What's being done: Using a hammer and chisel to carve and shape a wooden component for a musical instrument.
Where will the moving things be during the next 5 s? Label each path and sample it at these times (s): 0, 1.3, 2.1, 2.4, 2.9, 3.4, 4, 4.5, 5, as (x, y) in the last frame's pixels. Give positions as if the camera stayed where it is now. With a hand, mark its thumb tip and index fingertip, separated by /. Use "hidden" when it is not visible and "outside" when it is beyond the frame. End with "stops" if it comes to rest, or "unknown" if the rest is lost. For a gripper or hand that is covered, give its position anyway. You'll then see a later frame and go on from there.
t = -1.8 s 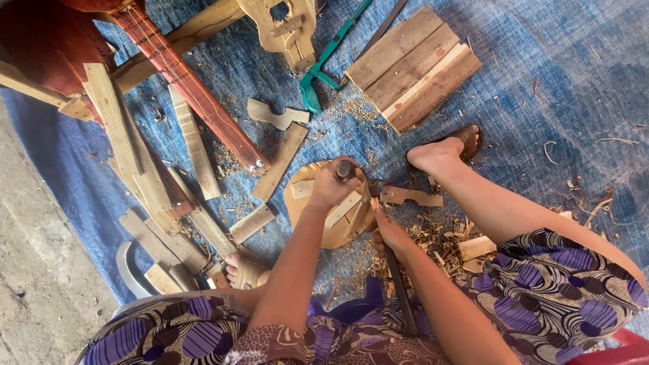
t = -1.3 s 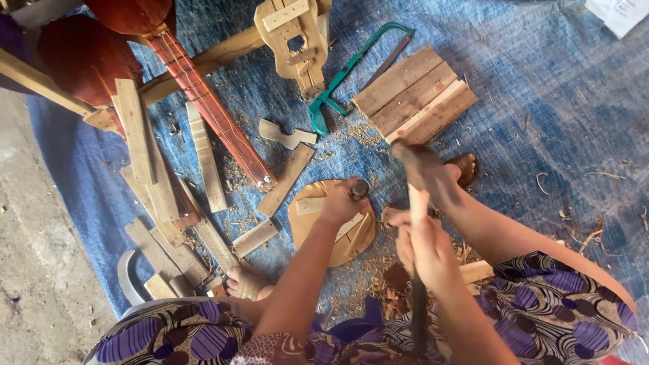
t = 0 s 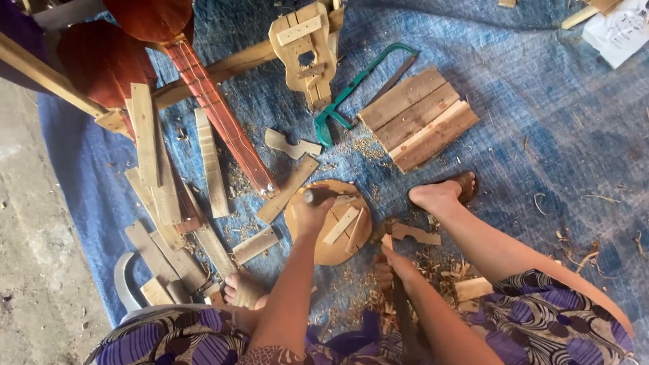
claw hammer with black-wrapped handle: (393, 268) (388, 270) (389, 271) (406, 247) (390, 251) (397, 242) (384, 255) (387, 257) (391, 253)
chisel with dark round handle: (317, 199) (344, 186) (346, 186) (350, 190) (355, 190) (349, 200) (355, 234) (333, 197) (357, 188)
left hand: (336, 200)/(328, 187) (356, 193)/(348, 182) (359, 193)/(348, 183) (363, 196)/(353, 186) (363, 198)/(355, 189) (362, 207)/(354, 190) (360, 227)/(360, 227) (347, 200)/(336, 191) (358, 202)/(358, 185)
right hand: (383, 245)/(377, 261) (375, 249)/(370, 264) (375, 250)/(371, 265) (402, 232)/(384, 238) (388, 233)/(369, 242) (399, 218)/(377, 235) (379, 228)/(368, 248) (382, 231)/(369, 250) (389, 228)/(374, 246)

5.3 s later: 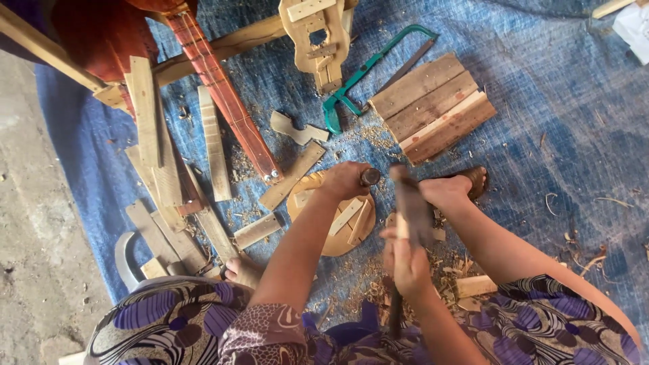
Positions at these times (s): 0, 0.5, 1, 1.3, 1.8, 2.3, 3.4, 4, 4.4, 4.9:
claw hammer with black-wrapped handle: (403, 243) (392, 248) (386, 247) stops
chisel with dark round handle: (365, 178) (359, 182) (314, 188) (316, 165) (344, 175) (350, 179) (353, 179) (357, 180) stops
left hand: (366, 191)/(367, 178) (355, 193)/(360, 183) (322, 188)/(312, 186) (328, 165)/(319, 150) (364, 184)/(345, 181) (365, 185)/(354, 173) (368, 184)/(355, 173) stops
right hand: (403, 238)/(381, 236) (390, 232)/(374, 237) (382, 225)/(372, 244) stops

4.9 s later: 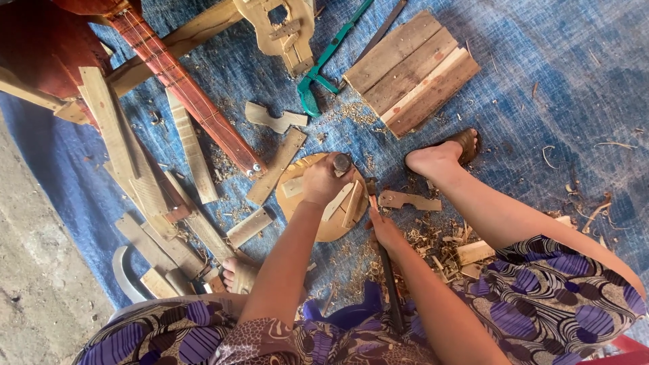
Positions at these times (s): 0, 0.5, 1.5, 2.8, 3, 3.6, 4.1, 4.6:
claw hammer with black-wrapped handle: (380, 235) (392, 225) (433, 259) (428, 245) (410, 243) (385, 230) (390, 233) (387, 235)
chisel with dark round handle: (341, 166) (346, 169) (356, 171) (348, 167) (351, 164) (351, 173) (353, 219) (334, 179)
left hand: (354, 170)/(340, 160) (355, 177)/(344, 163) (359, 179)/(353, 168) (350, 177)/(350, 166) (352, 174)/(350, 165) (359, 184)/(348, 172) (357, 212)/(356, 211) (343, 180)/(336, 179)
right hand: (373, 209)/(367, 229) (386, 199)/(374, 217) (420, 265)/(399, 243) (421, 245)/(397, 238) (404, 252)/(388, 234) (376, 214)/(366, 219) (382, 206)/(368, 227) (377, 207)/(367, 230)

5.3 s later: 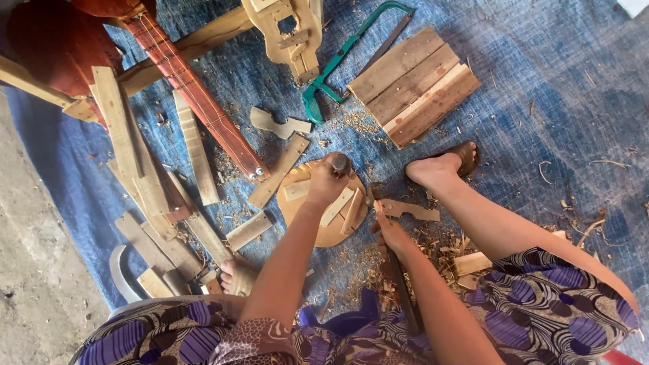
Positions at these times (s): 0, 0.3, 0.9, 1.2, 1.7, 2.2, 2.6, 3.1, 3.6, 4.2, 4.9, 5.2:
claw hammer with black-wrapped handle: (388, 240) (389, 239) (399, 229) (406, 233) (397, 235) (400, 235) (399, 235) (411, 239) (417, 250) (425, 240) (422, 236) (415, 237)
chisel with dark round handle: (340, 167) (345, 168) (349, 170) (349, 172) (351, 175) (320, 167) (337, 171) (352, 175) (351, 178) (336, 176) (306, 170) (328, 163)
left hand: (344, 176)/(345, 156) (351, 177)/(349, 160) (360, 181)/(355, 167) (361, 182)/(355, 171) (361, 185)/(358, 171) (333, 175)/(335, 160) (348, 183)/(351, 167) (356, 187)/(360, 168) (355, 191)/(359, 172) (344, 188)/(346, 169) (320, 176)/(316, 162) (343, 177)/(330, 168)
right hand: (380, 212)/(372, 234) (381, 211)/(373, 232) (396, 221)/(374, 219) (405, 226)/(381, 231) (390, 227)/(374, 225) (408, 212)/(385, 226) (404, 212)/(382, 225) (413, 235)/(384, 236) (414, 253)/(389, 247) (431, 234)/(403, 235) (433, 220)/(406, 227) (425, 220)/(399, 227)

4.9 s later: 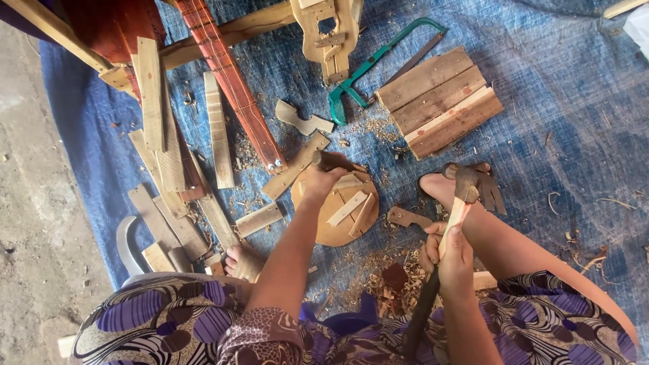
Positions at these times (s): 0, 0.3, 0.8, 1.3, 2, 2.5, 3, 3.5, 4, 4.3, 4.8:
claw hammer with black-wrapped handle: (445, 241) (436, 242) (434, 242) (456, 244) (427, 245) (420, 241) (418, 245) (397, 253) (397, 252) (396, 251) (400, 230)
chisel with dark round handle: (331, 164) (353, 160) (367, 174) (375, 174) (382, 177) (370, 174) (323, 180) (343, 150) (316, 149) (315, 150) (286, 150)
left hand: (343, 172)/(342, 158) (366, 176)/(353, 166) (375, 185)/(371, 169) (373, 187)/(380, 172) (383, 188)/(385, 175) (373, 187)/(373, 170) (320, 175)/(311, 178) (359, 160)/(344, 149) (326, 163)/(316, 151) (323, 165)/(315, 152) (294, 164)/(283, 158)
right hand: (458, 226)/(429, 230) (448, 226)/(420, 230) (442, 225)/(416, 231) (462, 237)/(430, 230) (432, 232)/(405, 242) (425, 226)/(401, 233) (425, 219)/(404, 232) (388, 224)/(379, 242) (388, 222)/(381, 240) (386, 224)/(380, 240) (394, 205)/(388, 219)

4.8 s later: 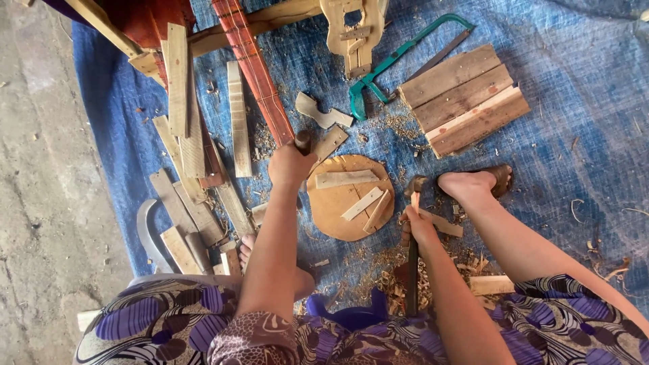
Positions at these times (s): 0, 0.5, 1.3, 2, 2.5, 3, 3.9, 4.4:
claw hammer with black-wrapped handle: (414, 231) (410, 239) (408, 263) (410, 256) (413, 252) (469, 231) (408, 222) (448, 253)
chisel with dark round handle: (302, 143) (309, 142) (357, 148) (367, 149) (370, 153) (377, 157) stops
left hand: (310, 158)/(299, 151) (317, 157)/(307, 151) (370, 159)/(361, 143) (375, 160)/(369, 145) (378, 162)/(370, 148) (378, 166)/(376, 152) (379, 173)/(370, 157) (379, 172)/(370, 158)
right hand: (409, 206)/(401, 219) (403, 211)/(395, 226) (397, 237)/(388, 252) (397, 234)/(389, 246) (399, 231)/(395, 243) (453, 236)/(440, 207) (401, 206)/(393, 224) (434, 239)/(410, 243)

